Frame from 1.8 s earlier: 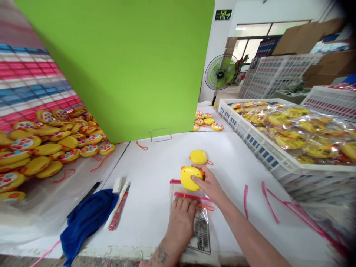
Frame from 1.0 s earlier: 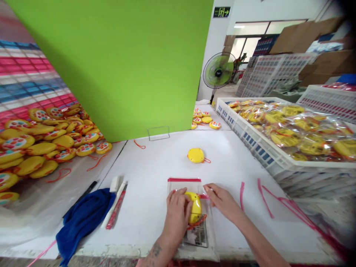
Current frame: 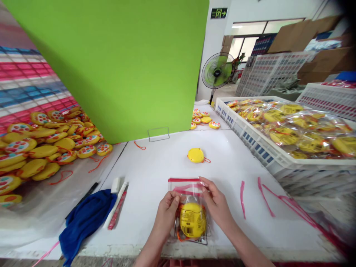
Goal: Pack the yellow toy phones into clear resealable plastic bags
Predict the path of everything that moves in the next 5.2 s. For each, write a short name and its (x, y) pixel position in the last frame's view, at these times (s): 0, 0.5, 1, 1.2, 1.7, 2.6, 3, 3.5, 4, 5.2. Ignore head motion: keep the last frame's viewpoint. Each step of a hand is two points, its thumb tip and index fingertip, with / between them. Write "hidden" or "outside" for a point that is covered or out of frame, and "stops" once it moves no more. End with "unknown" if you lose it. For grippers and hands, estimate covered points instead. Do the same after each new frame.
yellow toy phone: (192, 220) (196, 224) (196, 220) (196, 221) (196, 221) (196, 221) (196, 215) (198, 216) hidden hidden
yellow toy phone: (196, 155) (196, 155) (196, 155) (196, 155) (196, 155) (196, 155) (196, 155) (196, 155) (196, 155) (205, 187)
pink adhesive backing strip: (189, 191) (181, 191) (231, 186) (237, 199) (242, 202) (232, 202) stops
left hand: (182, 195)/(180, 200) (187, 199)/(190, 191) (182, 196)/(183, 195) (182, 195)/(183, 194) (185, 197)/(184, 203) (184, 197)/(183, 202) (181, 197)/(183, 195) (179, 197)/(181, 208) (187, 205)/(190, 203) (190, 203)/(194, 194)
right hand: (204, 188)/(199, 179) (190, 192)/(178, 183) (242, 173)/(249, 172) (236, 182)/(238, 177) (233, 176)/(235, 169) (206, 190)/(205, 194) (208, 194)/(205, 193) (207, 188)/(206, 193) (258, 150)/(261, 145) (209, 180)/(202, 173)

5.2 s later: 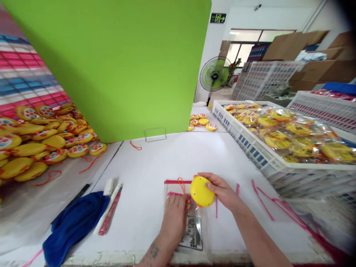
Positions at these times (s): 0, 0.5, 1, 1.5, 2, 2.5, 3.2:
yellow toy phone: (202, 191) (187, 205) (187, 204) (196, 237) (192, 226) (193, 226) (191, 228)
pink adhesive backing strip: hidden hidden hidden hidden (188, 192) (179, 194) (204, 189)
left hand: (187, 206)/(190, 196) (187, 206)/(191, 205) (187, 209)/(188, 211) (188, 210)/(191, 212) (183, 200)/(182, 197) (188, 200)/(188, 196) (184, 199)/(187, 198)
right hand: (206, 182)/(199, 175) (188, 193)/(180, 189) (197, 200)/(192, 193) (198, 191)/(197, 178) (206, 189)/(203, 179) (195, 195)/(185, 191) (215, 183)/(212, 181)

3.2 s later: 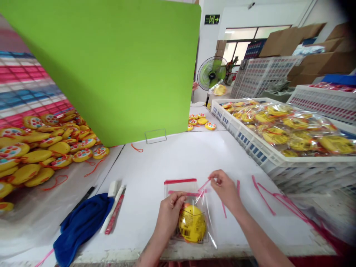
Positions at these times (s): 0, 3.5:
left hand: (185, 197)/(188, 196) (181, 199)/(180, 196)

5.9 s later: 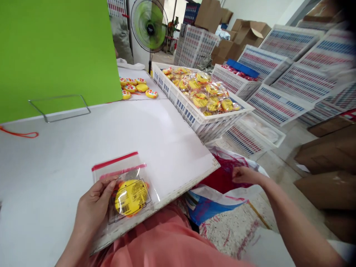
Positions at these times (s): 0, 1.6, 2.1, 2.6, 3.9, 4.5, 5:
yellow toy phone: (131, 197) (131, 197) (132, 197) (131, 199) (136, 191) (129, 193) hidden
bunch of pink plastic strips: (231, 167) (240, 171) (236, 171) (232, 171) hidden hidden hidden
left hand: (117, 182)/(118, 179) (117, 181)/(119, 179) (117, 182)/(117, 180) (117, 182)/(118, 180) (110, 186)/(117, 186) (109, 184)/(107, 179) (107, 182)/(108, 176)
right hand: (236, 185)/(236, 181) (249, 182)/(254, 184) unknown

